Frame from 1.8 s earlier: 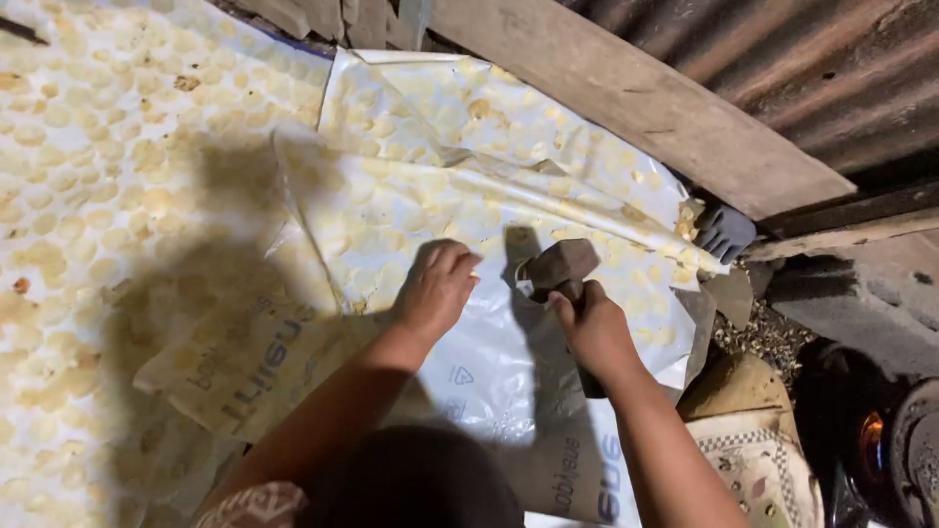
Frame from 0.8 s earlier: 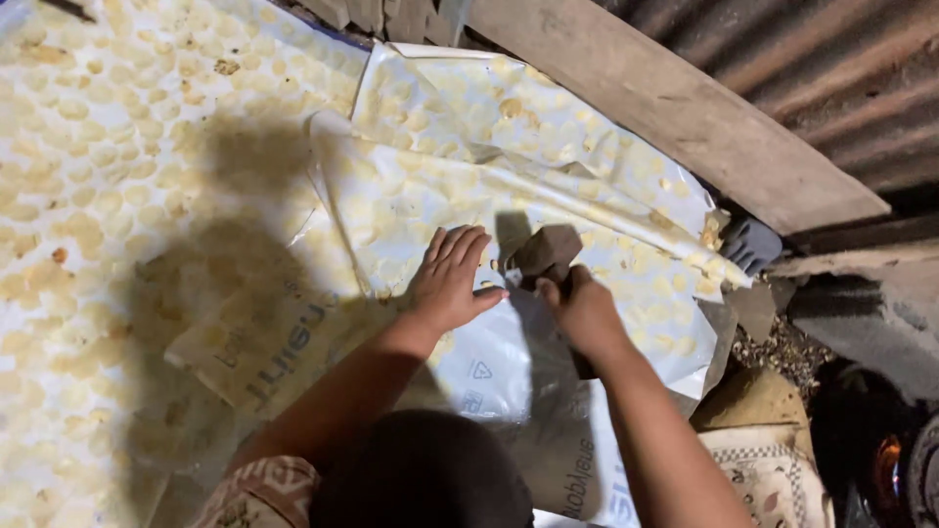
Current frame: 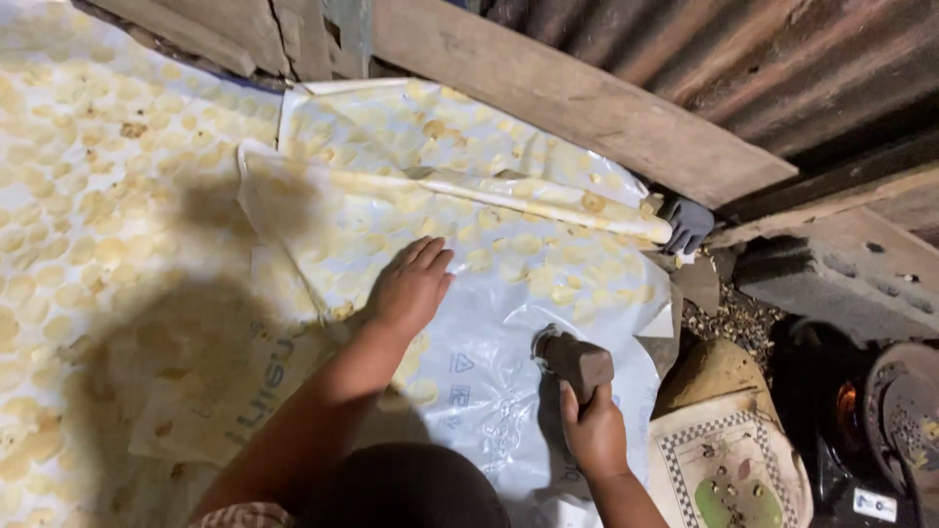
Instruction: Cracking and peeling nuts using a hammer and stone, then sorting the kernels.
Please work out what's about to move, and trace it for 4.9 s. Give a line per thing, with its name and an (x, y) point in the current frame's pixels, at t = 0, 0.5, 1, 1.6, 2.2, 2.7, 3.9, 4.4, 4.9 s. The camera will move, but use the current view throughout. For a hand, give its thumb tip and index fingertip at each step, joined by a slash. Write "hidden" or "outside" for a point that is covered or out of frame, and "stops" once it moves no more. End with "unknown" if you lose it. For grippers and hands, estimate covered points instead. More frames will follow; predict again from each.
hammer with wooden handle: (581, 375) (581, 376) (663, 297) (559, 295) (524, 295) (521, 290) (503, 282) (488, 307) (503, 318)
left hand: (453, 277)/(450, 252) (432, 267)/(439, 259) (512, 298)/(515, 262) (436, 263)/(444, 252) (458, 282)/(458, 264) (430, 274)/(421, 269) (436, 279)/(429, 272) (424, 292)/(429, 291) (420, 292)/(424, 277)
right hand: (565, 394)/(589, 384) (567, 393)/(592, 384) (613, 322)/(622, 320) (534, 312)/(560, 319) (525, 310)/(539, 311) (505, 301)/(533, 305) (487, 301)/(514, 301) (486, 330)/(512, 331) (485, 335)/(518, 332)

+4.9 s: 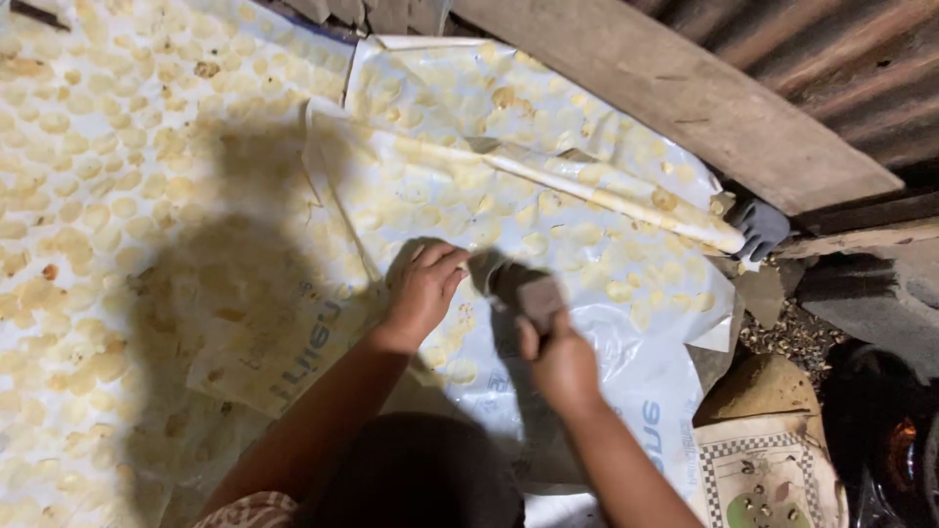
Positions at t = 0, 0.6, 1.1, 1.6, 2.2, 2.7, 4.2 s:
hammer with wooden handle: (537, 305) (621, 348) (591, 332) (569, 341) (584, 374) (578, 382) (627, 365)
white printed plastic sheet: (491, 315) (491, 315) (491, 315) (495, 310) (502, 266) (468, 263) (482, 301)
left hand: (460, 270)/(466, 256) (563, 307)/(568, 302) (511, 254)/(526, 242) (522, 245)/(510, 202) (539, 203)/(537, 156) (294, 142)/(288, 155) (527, 381)/(540, 314)
right hand: (524, 322)/(556, 323) (611, 372)/(630, 387) (585, 345)/(612, 350) (570, 358)/(594, 365) (598, 392)/(625, 380) (707, 238)/(712, 252) (620, 391)/(641, 388)

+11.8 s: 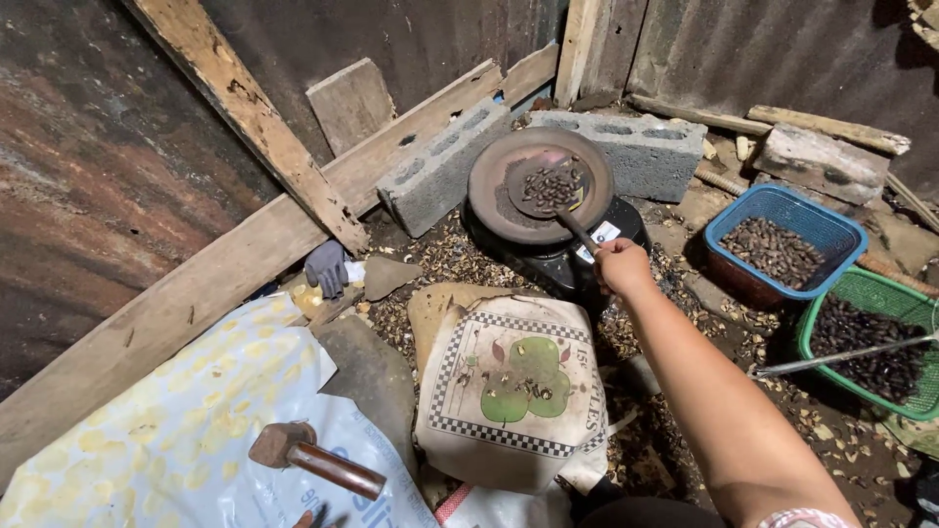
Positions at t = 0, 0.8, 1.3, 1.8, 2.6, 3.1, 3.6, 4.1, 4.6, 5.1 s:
perforated metal ladle: (559, 205) (559, 215) (559, 215) (561, 197) (571, 187) (572, 172) (851, 317) (872, 369) (848, 375) (856, 373)
wire skimmer: (880, 348) (932, 345) (711, 180) (490, 172) (518, 220) (517, 225) stops
scoop of roasted brown nuts: (550, 186) (550, 193) (550, 193) (552, 176) (553, 176) (529, 196) stops
scoop of dark nuts: hidden hidden hidden hidden hidden hidden hidden hidden (855, 367) (876, 354)
right hand: (598, 253)/(597, 252) (789, 348)/(770, 351) (598, 313)/(589, 310) (595, 245)/(597, 244) (604, 263)/(602, 250) (616, 276)/(616, 233) (812, 434)/(837, 408) (857, 441)/(852, 435) (886, 436)/(878, 448) (878, 448)/(868, 455)

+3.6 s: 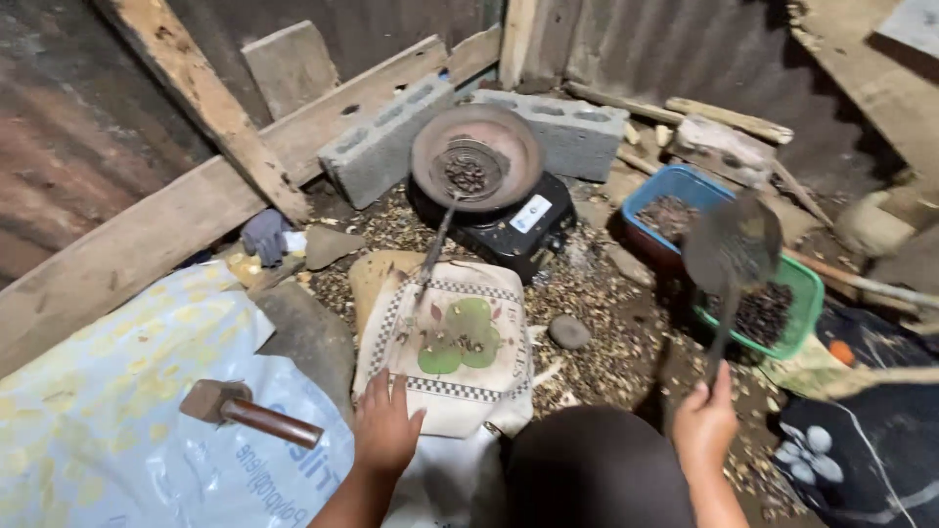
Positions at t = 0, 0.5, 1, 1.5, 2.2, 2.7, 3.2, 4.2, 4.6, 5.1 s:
perforated metal ladle: (729, 279) (756, 329) (738, 336) (743, 334) (766, 313) (603, 195) (532, 147) (503, 174) (609, 139) (689, 221)
wire skimmer: (452, 202) (452, 202) (452, 202) (452, 202) (449, 209) (452, 197) (437, 159) (436, 149) (436, 170) (466, 187)
scoop of roasted brown nuts: (465, 175) (465, 175) (465, 175) (465, 175) (459, 181) (461, 172) (453, 134) (455, 125) (450, 148) (472, 164)
scoop of dark nuts: hidden hidden (719, 305) (732, 296) (739, 278) (561, 154) (447, 176) stops
left hand: (421, 410)/(399, 374) (420, 448)/(414, 406) (406, 449)/(409, 408) (411, 444)/(412, 406) (402, 274)/(417, 277) (421, 256)/(441, 258) (392, 225)/(414, 236) (371, 218)/(399, 231) (396, 242)/(417, 253) (471, 272)/(489, 282)
right hand: (702, 384)/(722, 360) (746, 395)/(743, 391) (770, 390)/(762, 399) (763, 401)/(756, 408) (805, 412)/(795, 392) (660, 261)/(647, 248) (558, 215)/(557, 195) (530, 232)/(529, 213) (606, 220)/(614, 206) (551, 235)/(561, 245)

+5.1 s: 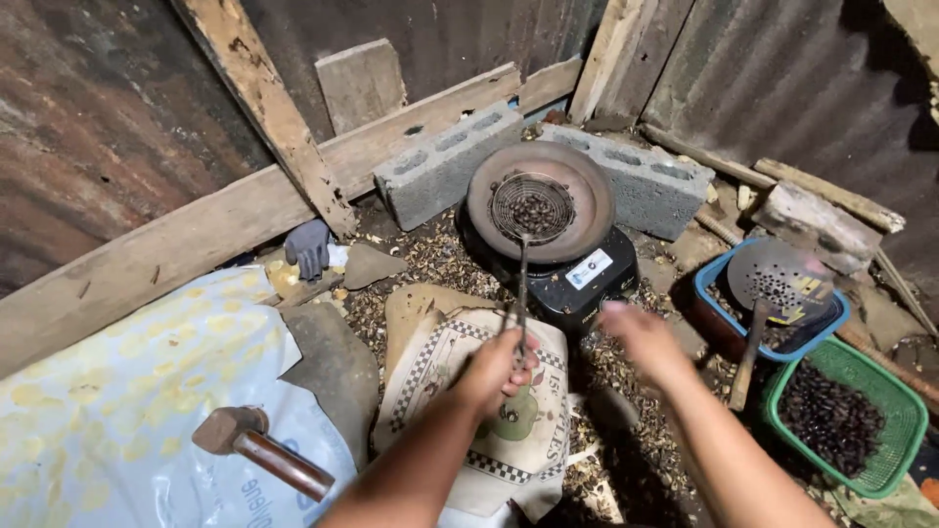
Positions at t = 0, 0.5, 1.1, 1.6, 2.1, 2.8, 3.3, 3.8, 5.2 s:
wire skimmer: (525, 242) (549, 229) (549, 233) (549, 232) (553, 229) (555, 243) stops
apple-print cloth: (484, 408) (484, 408) (484, 407) (549, 376) (477, 405) (484, 412) stops
round grey stone: (612, 408) (612, 408) (612, 408) (612, 408) (612, 408) (612, 408) (612, 408) hidden (521, 381)
left hand: (517, 334)/(536, 348) (463, 409)/(467, 406) (405, 406)/(387, 401) (534, 352)/(547, 336) (401, 372)/(385, 361) (450, 407)/(465, 402) (452, 333)/(451, 317) (482, 394)/(480, 388) (455, 414)/(458, 403)
right hand: (614, 309)/(621, 316) (601, 303)/(594, 290) (615, 312)/(608, 294) (620, 301)/(617, 289) (646, 290)/(641, 277) (515, 212)/(530, 209) (527, 247)/(522, 239) (589, 414)/(596, 381) (523, 400)/(530, 360)

